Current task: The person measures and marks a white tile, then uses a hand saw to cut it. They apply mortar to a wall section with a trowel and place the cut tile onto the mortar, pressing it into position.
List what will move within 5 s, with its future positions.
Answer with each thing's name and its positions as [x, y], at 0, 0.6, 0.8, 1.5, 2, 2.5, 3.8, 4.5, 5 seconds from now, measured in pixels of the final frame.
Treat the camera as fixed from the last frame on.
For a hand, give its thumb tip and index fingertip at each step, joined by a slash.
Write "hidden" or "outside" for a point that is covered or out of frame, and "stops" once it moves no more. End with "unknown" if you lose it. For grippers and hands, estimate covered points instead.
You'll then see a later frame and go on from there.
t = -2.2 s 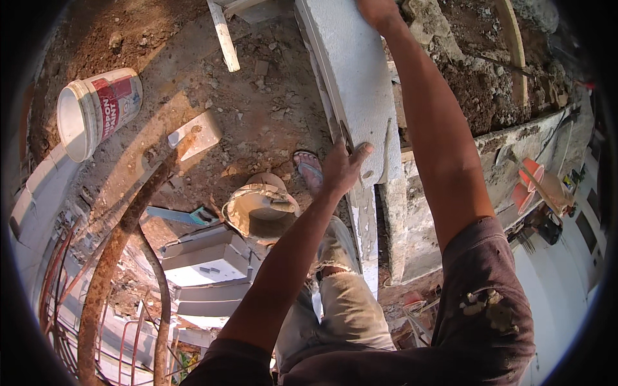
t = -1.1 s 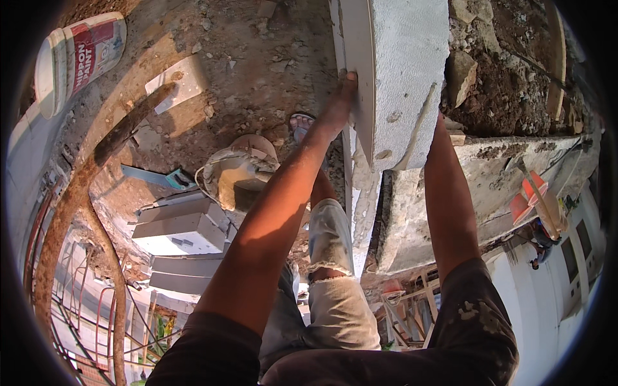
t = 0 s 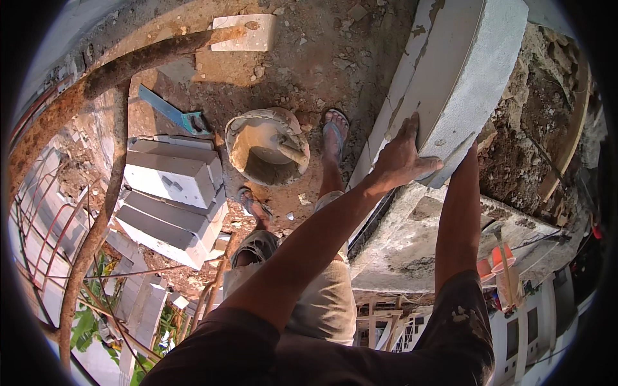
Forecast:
white concrete block with a mortar streak: [464, 82] [464, 81] [461, 83] [449, 85] stops
white rectangular concrete block: [168, 180] [168, 180] [168, 180] [168, 180] [168, 180] [168, 180] [179, 244] [143, 238] [124, 234]
mortar trowel with a wooden handle: [286, 151] [286, 151] [286, 151] [286, 151] [286, 151] [286, 151] [286, 151] [276, 147] [270, 175]
left hand: [438, 166]/[409, 114] [431, 164]/[404, 117] [431, 162]/[402, 115] [191, 233]/[215, 201] [211, 266]/[215, 260] [204, 261]/[212, 252] [197, 273]/[208, 256] unknown
right hand: [487, 103]/[466, 99] [467, 58]/[497, 43] [466, 53]/[496, 39] [294, 213]/[311, 194] [309, 245]/[316, 237] [266, 227]/[275, 214] [186, 236]/[212, 215] [279, 155]/[284, 143] [305, 202]/[311, 189]

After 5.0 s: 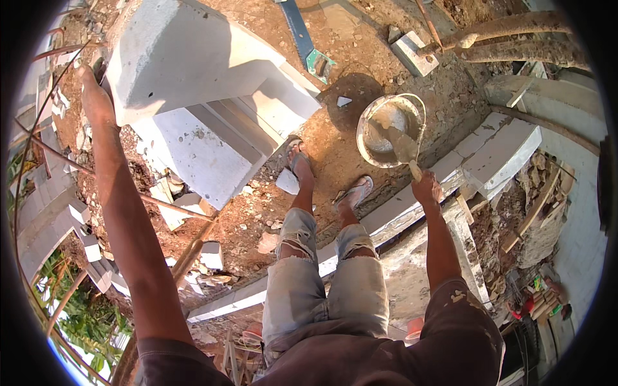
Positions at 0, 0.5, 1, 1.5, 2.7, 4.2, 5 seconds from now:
white rectangular concrete block: [183, 63] [170, 56] [183, 52] [183, 52] [182, 94] [423, 277] [430, 230]
mortar trowel with a wooden handle: [403, 147] outside outside outside [396, 111] stops
left hand: [83, 69]/[103, 62] [148, 114]/[124, 96] [216, 195]/[206, 174] [229, 197]/[217, 171] [179, 82]/[188, 76] [244, 162]/[245, 157] [221, 222]/[222, 214]
right hand: [416, 181]/[424, 174] [463, 44]/outside outside [304, 4]/outside [231, 4]/[225, 24] [414, 276]/[445, 275] [430, 222]/[458, 224]

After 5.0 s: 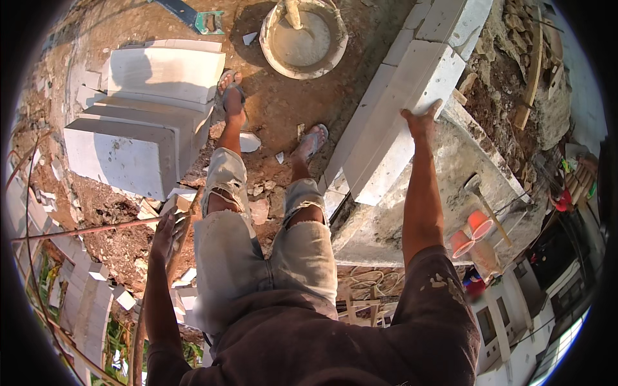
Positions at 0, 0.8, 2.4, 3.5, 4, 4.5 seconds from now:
white rectangular concrete block: [404, 121] [398, 118] [409, 111] [408, 112] [396, 137] [395, 139]
left hand: [171, 215]/[176, 208] [265, 147]/[262, 140] [384, 120]/[372, 114] [413, 115]/[403, 90] [417, 112]/[407, 89] [410, 111]/[398, 90]
right hand: [404, 113]/[442, 102] [412, 119]/[447, 115] [382, 153]/[420, 150] [381, 147]/[406, 140] [389, 220]/[379, 215] [395, 187]/[378, 180]

